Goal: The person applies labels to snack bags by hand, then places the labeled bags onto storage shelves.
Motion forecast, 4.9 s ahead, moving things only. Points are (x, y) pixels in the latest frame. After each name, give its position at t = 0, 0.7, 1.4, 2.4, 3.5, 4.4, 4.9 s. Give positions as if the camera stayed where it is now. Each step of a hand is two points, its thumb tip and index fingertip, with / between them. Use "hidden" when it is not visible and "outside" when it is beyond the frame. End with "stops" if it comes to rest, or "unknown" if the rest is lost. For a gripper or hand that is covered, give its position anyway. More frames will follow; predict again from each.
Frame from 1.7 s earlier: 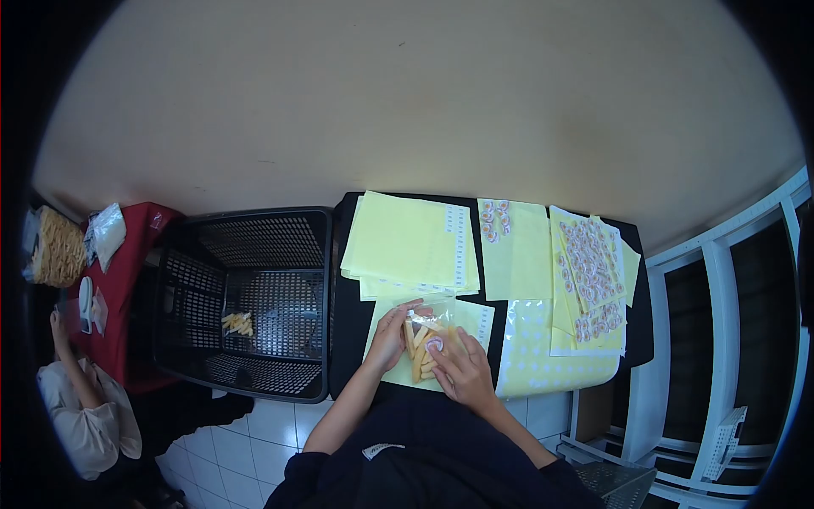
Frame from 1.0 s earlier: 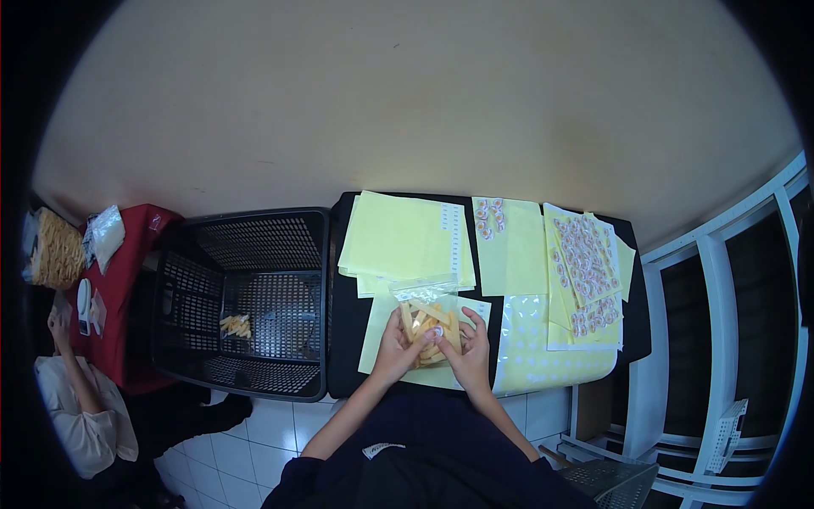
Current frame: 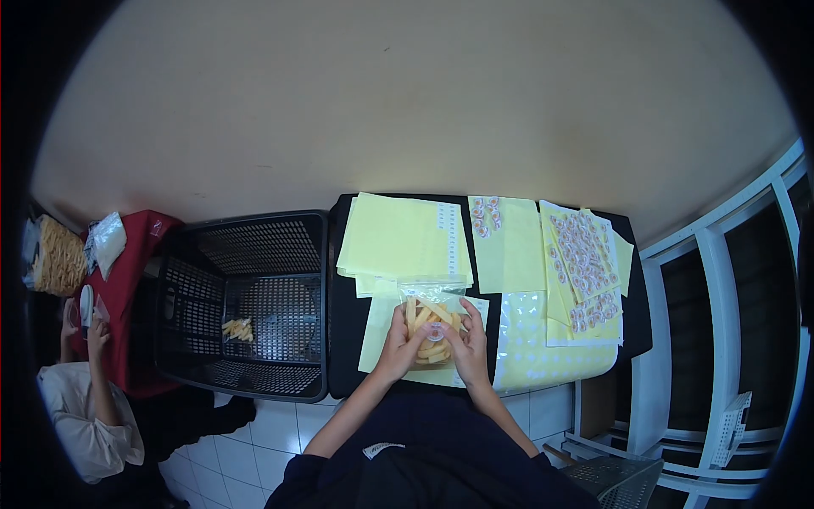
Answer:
clear bag of yellow snack sticks: (432, 324) (424, 342) (461, 425) outside outside outside outside
gray-green perforated laundry basket: (617, 484) (617, 484) (617, 484) (617, 484) outside outside (611, 506)
left hand: (430, 325)/(419, 304) (422, 347)/(418, 325) (465, 442)/(474, 418) outside outside outside outside
right hand: (443, 325)/(463, 298) (430, 363)/(468, 324) (459, 448)/(503, 433) outside outside outside outside

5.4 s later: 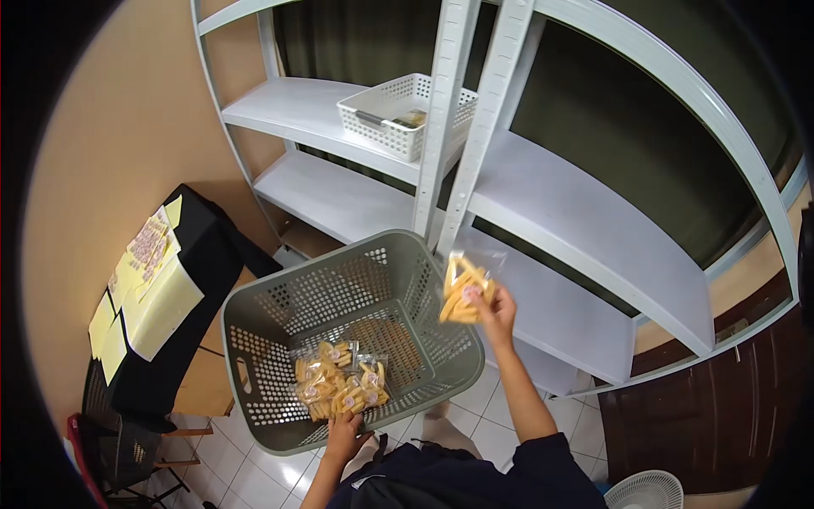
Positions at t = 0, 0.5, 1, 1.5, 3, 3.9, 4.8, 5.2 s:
clear bag of yellow snack sticks: (467, 288) (530, 157) (506, 147) stops
clear bag of yellow snack sticks: (370, 375) (370, 375) (370, 375) (379, 375) (470, 323) (505, 293) (537, 165) (544, 160)
left hand: (370, 435)/(359, 425) (416, 414)/(403, 406) (417, 404)/(394, 396) (371, 358)/(361, 359) (487, 290)/(484, 290) (529, 250)/(524, 240) (344, 370)/(348, 369) (359, 371)/(352, 373)
right hand: (474, 293)/(478, 285) (534, 151)/(547, 153) (510, 138)/(523, 143) (549, 197)/(554, 187) (502, 285)/(502, 282) (546, 245)/(542, 240) (555, 146)/(558, 150) (567, 149)/(575, 145)

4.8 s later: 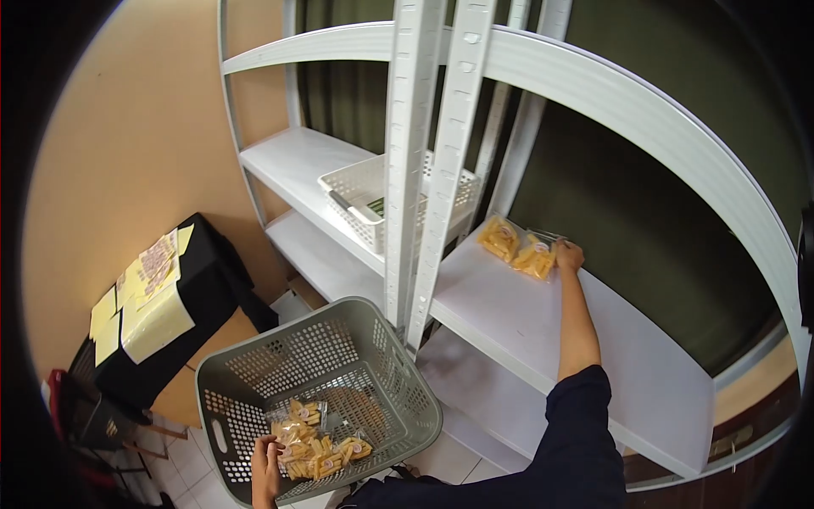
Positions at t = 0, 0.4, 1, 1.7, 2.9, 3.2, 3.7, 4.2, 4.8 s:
clear bag of yellow snack sticks: (351, 449) (351, 449) (359, 447) (327, 423) (475, 285) (476, 277) (470, 282) stops
clear bag of yellow snack sticks: (318, 464) (318, 464) (318, 464) (318, 464) (318, 464) (318, 464) (322, 453) (345, 435) (369, 441)
left hand: (270, 441)/(277, 440) (299, 441)/(295, 439) (359, 451)/(348, 438) (325, 420)/(313, 389) (325, 402)/(322, 370) (279, 440)/(277, 427) (319, 451)/(313, 439) (337, 425)/(337, 425) (346, 442)/(339, 433)
right hand: (556, 237)/(560, 242) (570, 242)/(581, 236) (403, 441)/(398, 437) (334, 407)/(337, 407) (510, 262)/(509, 265) (504, 261)/(512, 260) (362, 404)/(359, 403) (377, 439)/(385, 424) (367, 445)/(375, 440)

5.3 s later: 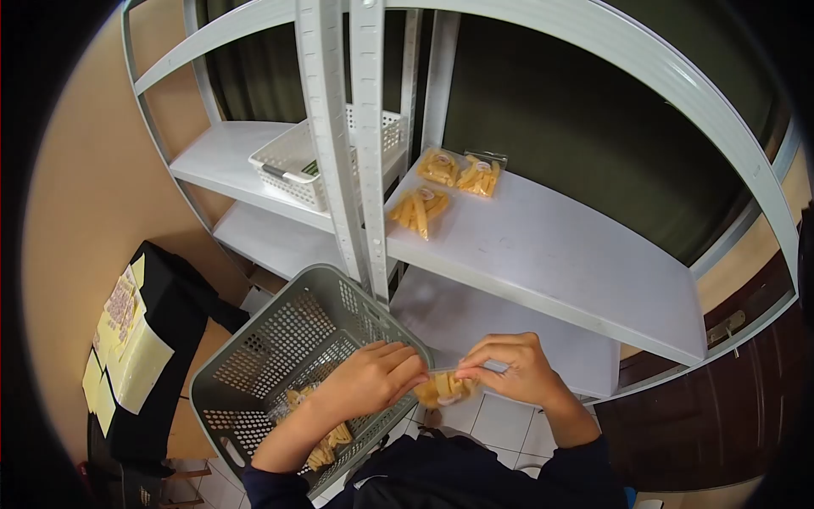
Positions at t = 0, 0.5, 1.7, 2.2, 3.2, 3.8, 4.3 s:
clear bag of yellow snack sticks: (443, 387) (489, 301) (467, 227) stops
clear bag of yellow snack sticks: hidden (333, 429) (333, 429) (332, 420) (405, 432) (562, 324) (517, 198)
left hand: (425, 379)/(415, 369) (393, 324)/(387, 318) (315, 430)/(307, 429) (318, 409)/(316, 412) (384, 458)/(389, 448) (429, 360)/(422, 355) (325, 408)/(334, 421)
right hand: (462, 375)/(467, 368) (509, 249)/(506, 247) (404, 355)/(400, 342) (370, 438)/(364, 429) (412, 448)/(418, 442) (601, 270)/(601, 274) (534, 175)/(538, 172)

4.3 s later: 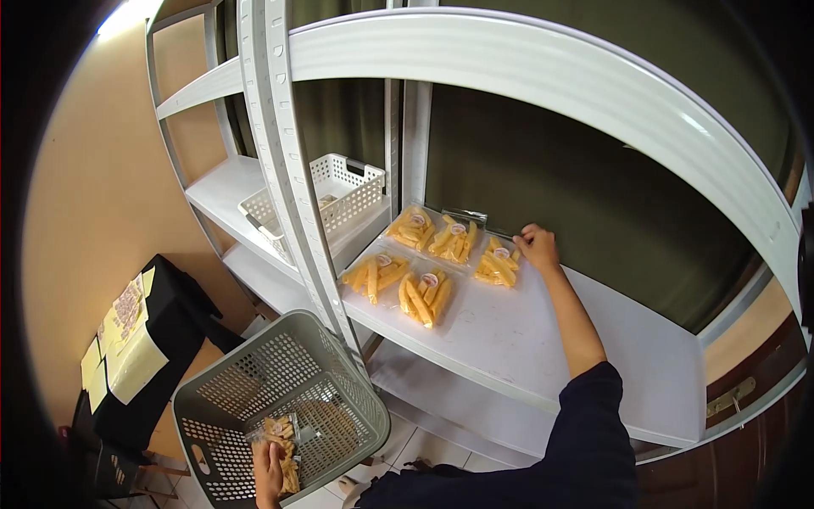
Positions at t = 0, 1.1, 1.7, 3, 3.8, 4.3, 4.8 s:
clear bag of yellow snack sticks: hidden (267, 457) (276, 452) (374, 471) (481, 314) stops
left hand: (271, 442)/(279, 455) (283, 466)/(259, 450) (269, 454)/(269, 427) (345, 458)/(339, 449) (297, 400)/(300, 391) (266, 436)/(265, 429) (266, 465)/(253, 458)
right hand: (518, 238)/(523, 234) (404, 367)/(400, 348) (272, 456)/(267, 425) (406, 460)/(416, 457) (487, 283)/(495, 263) (458, 303)/(461, 277) (314, 435)/(304, 423)

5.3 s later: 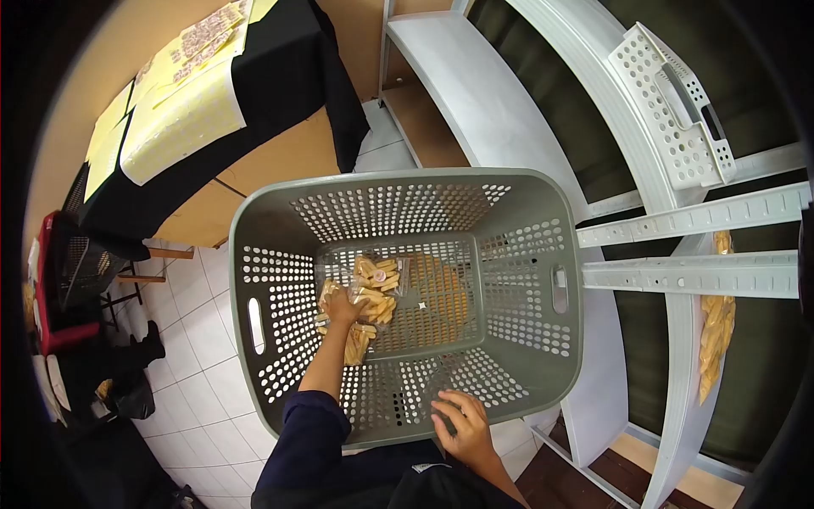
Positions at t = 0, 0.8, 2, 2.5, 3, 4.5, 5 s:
clear bag of yellow snack sticks: (369, 305) (551, 449) (713, 501) (722, 368) stops
clear bag of yellow snack sticks: (378, 274) (378, 274) (378, 274) (378, 274) (378, 274) (487, 317) (590, 429)
left hand: (367, 302)/(345, 291) (551, 389)/(547, 367) outside (595, 464)/(599, 465) (533, 446)/(532, 442) (506, 360)/(503, 299) outside/(639, 508)
right hand: (436, 417)/(437, 406) (558, 407)/(553, 394) (723, 478)/(721, 476) (730, 350)/(729, 347) (730, 348)/(728, 348) (559, 353)/(577, 333) outside

